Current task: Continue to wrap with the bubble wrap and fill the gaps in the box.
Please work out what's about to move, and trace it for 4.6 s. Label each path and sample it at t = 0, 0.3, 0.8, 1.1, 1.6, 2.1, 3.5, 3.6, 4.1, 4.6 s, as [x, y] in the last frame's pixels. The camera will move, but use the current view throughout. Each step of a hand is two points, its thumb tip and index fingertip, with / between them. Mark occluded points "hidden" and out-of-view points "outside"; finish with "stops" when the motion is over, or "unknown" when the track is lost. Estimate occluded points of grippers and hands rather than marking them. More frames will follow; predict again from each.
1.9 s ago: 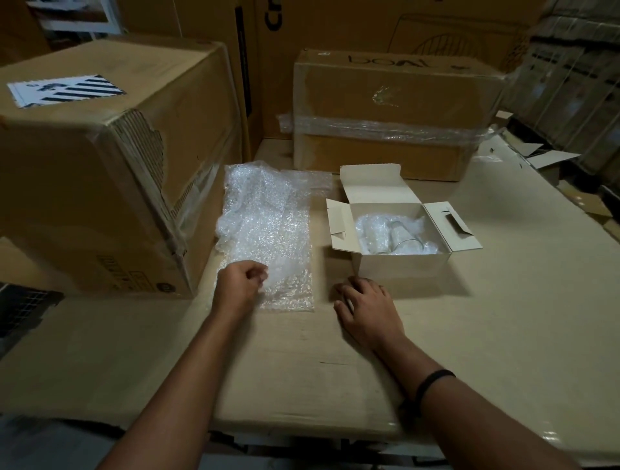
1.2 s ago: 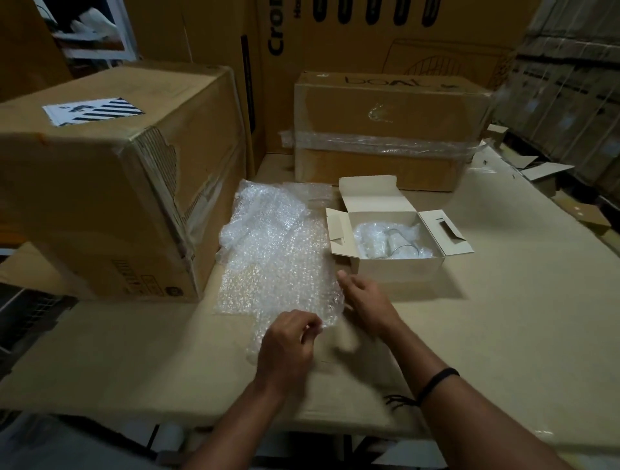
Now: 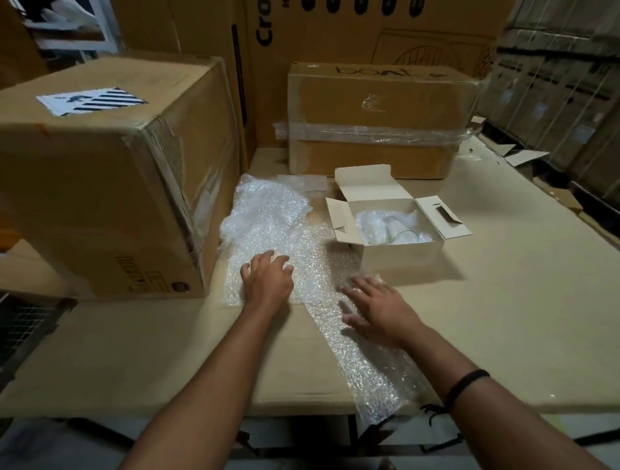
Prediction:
long bubble wrap strip: [354, 329] [333, 318] [302, 299] [322, 332] [322, 332] [322, 332] hidden hidden hidden hidden
clear bubble wrap sheet: [263, 211] [263, 211] [275, 202] [277, 197] [295, 232] [319, 259] [408, 298] [422, 300] [461, 299] [508, 291]
ragged bubble wrap sheet: hidden hidden hidden hidden [247, 291] [269, 303] [256, 309] stops
left hand: [288, 265]/[287, 257] [264, 248]/[268, 229] [263, 215]/[266, 220] [275, 240]/[277, 239] [316, 306]/[311, 297] [277, 268]/[256, 252] [352, 294]/[338, 280] [386, 310]/[363, 293] [382, 293]/[376, 265] [418, 272]/[401, 294]
right hand: [340, 314]/[339, 284] [310, 312]/[310, 280] [282, 278]/[287, 255] [282, 266]/[289, 246] [321, 247]/[320, 254] [341, 273]/[341, 283] [453, 276]/[453, 277] [450, 285]/[454, 282] [438, 312]/[422, 283] [461, 346]/[442, 293]

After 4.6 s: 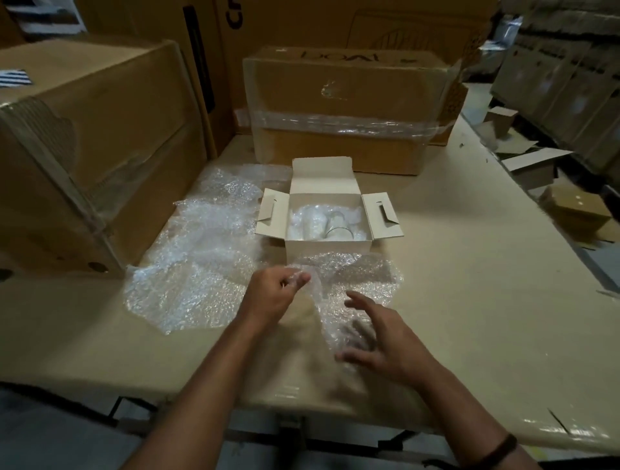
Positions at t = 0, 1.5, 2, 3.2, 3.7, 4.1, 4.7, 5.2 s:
clear bubble wrap sheet: [349, 300] [365, 311] [360, 310] [362, 298] [357, 284] [366, 230] [351, 208] [350, 209]
left hand: [313, 272]/[298, 294] [335, 302]/[334, 271] [331, 342]/[335, 310] [343, 307]/[339, 284] [309, 302]/[326, 289] [322, 261]/[341, 246] [337, 188]/[352, 186] [336, 207]/[349, 208]
right hand: [336, 353]/[342, 296] [408, 297]/[426, 283] [367, 334]/[383, 293] [378, 320]/[382, 294] [396, 275]/[383, 272] [405, 214]/[393, 198] [361, 226]/[352, 219] [354, 223]/[356, 219]

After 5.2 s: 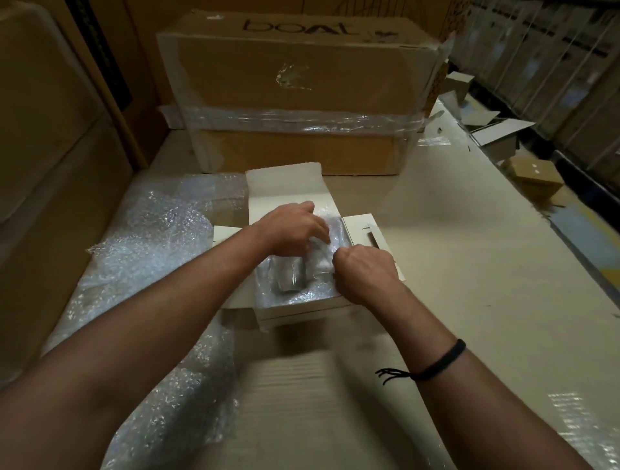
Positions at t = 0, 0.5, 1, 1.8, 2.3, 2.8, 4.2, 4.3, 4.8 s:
clear bubble wrap sheet: [331, 244] [336, 249] [338, 248] [340, 258] [334, 254] [340, 259] stops
ragged bubble wrap sheet: [174, 388] [174, 388] [174, 388] [174, 388] [174, 388] [174, 388] [90, 382] [92, 381] [95, 417]
left hand: [312, 241]/[328, 239] [310, 218]/[328, 219] [312, 219]/[334, 222] [329, 239]/[339, 241] [324, 231]/[328, 243] [334, 236]/[337, 251] [174, 307]/[189, 295] [156, 300]/[160, 286] [161, 303]/[116, 323]
right hand: [340, 268]/[341, 260] [366, 295]/[336, 277] [355, 279]/[329, 259] [354, 279]/[354, 277] [350, 271]/[342, 264] [354, 286]/[343, 280] [239, 379]/[246, 354] [240, 380]/[247, 355] [142, 404]/[166, 355]

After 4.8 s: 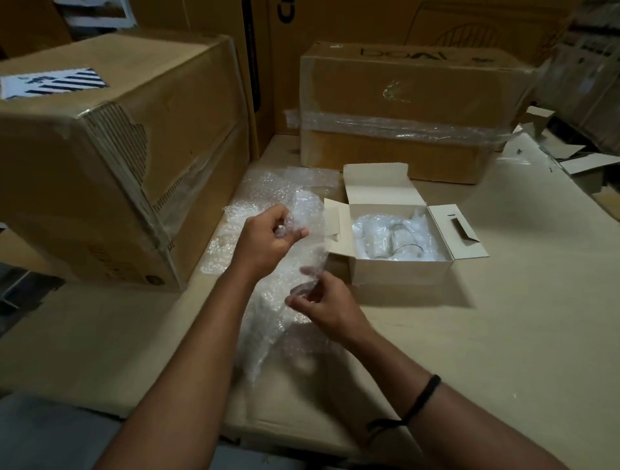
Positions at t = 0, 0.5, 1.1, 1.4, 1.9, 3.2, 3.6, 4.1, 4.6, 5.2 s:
ragged bubble wrap sheet: [286, 276] [394, 311] [431, 324] [423, 331] [394, 330] [462, 346] [469, 334] [490, 342] [478, 347] [467, 337]
left hand: [307, 231]/[285, 233] [355, 266]/[340, 273] [377, 292]/[370, 278] [357, 316]/[338, 300] [328, 290]/[320, 294] [399, 362]/[431, 332] [423, 354]/[416, 324] [477, 369]/[436, 329] [407, 344]/[428, 337] [451, 361]/[439, 339]
right hand: [284, 300]/[295, 276] [436, 295]/[438, 298] [464, 276]/[469, 270] [425, 334]/[420, 299] [437, 369]/[432, 293] [397, 280]/[413, 289] [468, 279]/[463, 266] [500, 300]/[499, 288] [517, 314]/[511, 309] [503, 351]/[498, 304]

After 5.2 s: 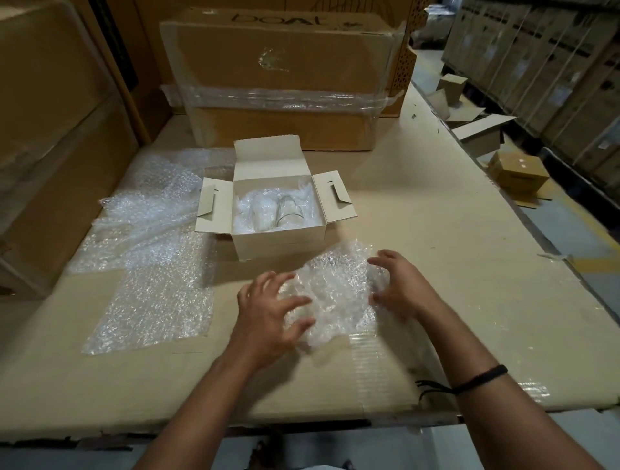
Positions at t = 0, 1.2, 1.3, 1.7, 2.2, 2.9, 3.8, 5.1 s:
ragged bubble wrap sheet: [334, 293] [317, 297] [318, 297] [328, 291] [317, 298] [296, 286] [241, 201] [244, 215]
left hand: [313, 317]/[310, 298] [274, 279]/[280, 275] [272, 281]/[285, 267] [275, 312]/[282, 301] [304, 301]/[293, 289] [261, 278]/[264, 276] [236, 173]/[243, 179] [251, 210]/[250, 204]
right hand: [370, 299]/[369, 259] [346, 268]/[363, 222] [348, 269]/[348, 235] [373, 270]/[365, 265] [350, 282]/[323, 263] [339, 289]/[318, 281] [257, 221]/[243, 214] [266, 231]/[246, 227]

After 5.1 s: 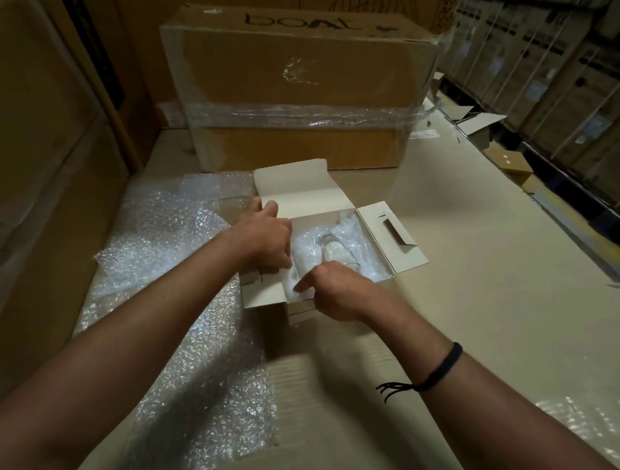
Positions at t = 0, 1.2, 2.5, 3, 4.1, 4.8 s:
clear bubble wrap piece: [155, 254] [155, 254] [155, 254] [165, 250] [190, 266] [235, 325]
left hand: [295, 259]/[288, 249] [316, 262]/[316, 235] [306, 292]/[310, 241] [239, 269]/[228, 252] [184, 331]/[188, 317] [251, 465]/[270, 428]
right hand: [324, 291]/[294, 284] [365, 244]/[347, 235] [336, 271]/[326, 259] [325, 298]/[327, 291] [304, 349]/[317, 321] [351, 354]/[320, 349]

